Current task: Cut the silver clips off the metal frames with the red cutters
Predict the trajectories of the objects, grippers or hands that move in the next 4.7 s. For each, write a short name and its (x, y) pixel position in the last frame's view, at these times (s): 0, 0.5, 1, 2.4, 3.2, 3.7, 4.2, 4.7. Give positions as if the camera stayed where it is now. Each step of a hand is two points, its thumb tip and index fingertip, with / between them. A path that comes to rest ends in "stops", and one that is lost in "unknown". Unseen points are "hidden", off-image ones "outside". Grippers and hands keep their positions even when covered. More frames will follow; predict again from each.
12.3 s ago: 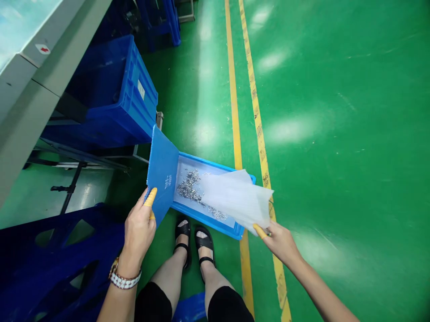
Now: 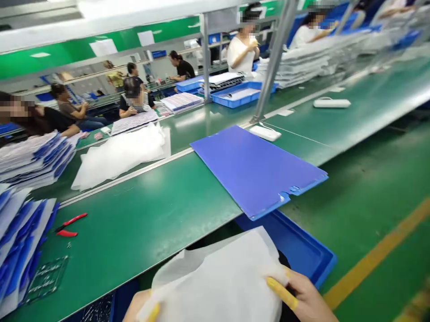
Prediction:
white foam sheet: (218, 282) (156, 230) (147, 224) (161, 212) (168, 221) (172, 208) (159, 206) (159, 206)
left hand: (145, 296)/(154, 302) (96, 246)/(117, 237) (92, 260)/(103, 252) (42, 286)/outside (134, 230)/(131, 220) (127, 228)/(122, 218) (44, 284)/(27, 277) (46, 287)/(25, 282)
right hand: (265, 280)/(260, 277) (141, 209)/(143, 214) (135, 177)/(139, 165) (199, 200)/(204, 205) (177, 192)/(173, 184) unknown

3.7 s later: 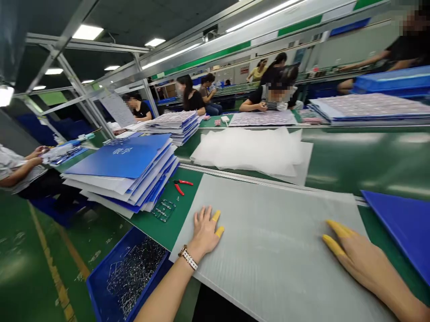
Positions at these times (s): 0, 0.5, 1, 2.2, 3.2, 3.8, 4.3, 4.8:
white foam sheet: (275, 250) (284, 256) stops
red cutters: (181, 186) (181, 186) (179, 185) (314, 261) (308, 267) (300, 256) (313, 271) (310, 278)
small silver clip: (177, 199) (177, 199) hidden hidden (283, 253) (283, 248) (283, 248) (290, 258)
left hand: (222, 227)/(220, 212) (165, 213)/(161, 201) (163, 214)/(158, 202) (183, 197)/(182, 195) (275, 245)/(269, 239) (285, 251)/(277, 247) (281, 250)/(278, 245) (284, 258)/(284, 255)

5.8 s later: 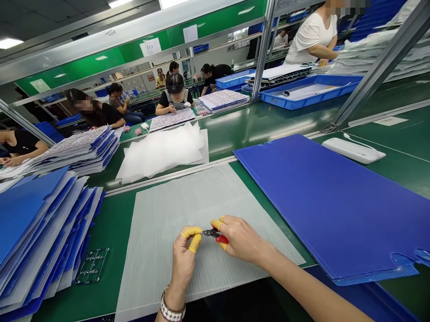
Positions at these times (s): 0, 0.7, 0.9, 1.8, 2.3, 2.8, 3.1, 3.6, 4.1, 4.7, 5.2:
red cutters: (216, 235) (218, 215) (211, 217) (211, 218) (210, 221) (211, 222) (212, 217) (213, 217) (218, 216) (216, 216) (214, 215)
small silver clip: (202, 233) (203, 228) (201, 228) (200, 225) (199, 225) (199, 224) (197, 222) (203, 227) (204, 221) stops
left hand: (200, 234)/(201, 232) (204, 228)/(202, 226) (206, 229)/(205, 226) (196, 225)/(198, 224) (197, 223)/(198, 226) (196, 224)/(199, 225) (199, 222)/(197, 222) (204, 228)/(204, 228) (203, 222)/(203, 224) (201, 223)/(200, 224) (204, 222)/(203, 222)
right hand: (222, 236)/(215, 232) (212, 222)/(212, 220) (205, 223)/(206, 221) (203, 222)/(203, 217) (200, 224)/(201, 219) (201, 223)/(202, 219) (201, 219)/(204, 215) (205, 222)/(206, 218) (206, 215)/(208, 211) (205, 215)/(207, 213) (204, 220)/(206, 215)

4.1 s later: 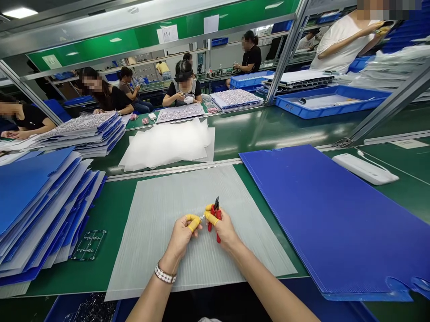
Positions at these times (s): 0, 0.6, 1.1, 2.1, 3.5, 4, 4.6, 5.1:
red cutters: (216, 215) (214, 214) (212, 214) (215, 212) (220, 217) (214, 217) (205, 216) (206, 215)
metal frame with silver clips: (89, 245) (89, 245) (89, 245) (89, 245) (89, 245) (102, 237) (156, 221) (184, 222)
left hand: (201, 219)/(200, 221) (198, 219)/(197, 220) (202, 218)/(200, 219) (198, 216)/(196, 218) (117, 195)/(116, 196) (104, 234)/(92, 223) (158, 228)/(136, 201) (171, 226)/(164, 204)
right hand: (205, 212)/(207, 209) (204, 213)/(206, 210) (202, 217)/(204, 212) (206, 211)/(206, 208) (215, 223)/(213, 211) unknown

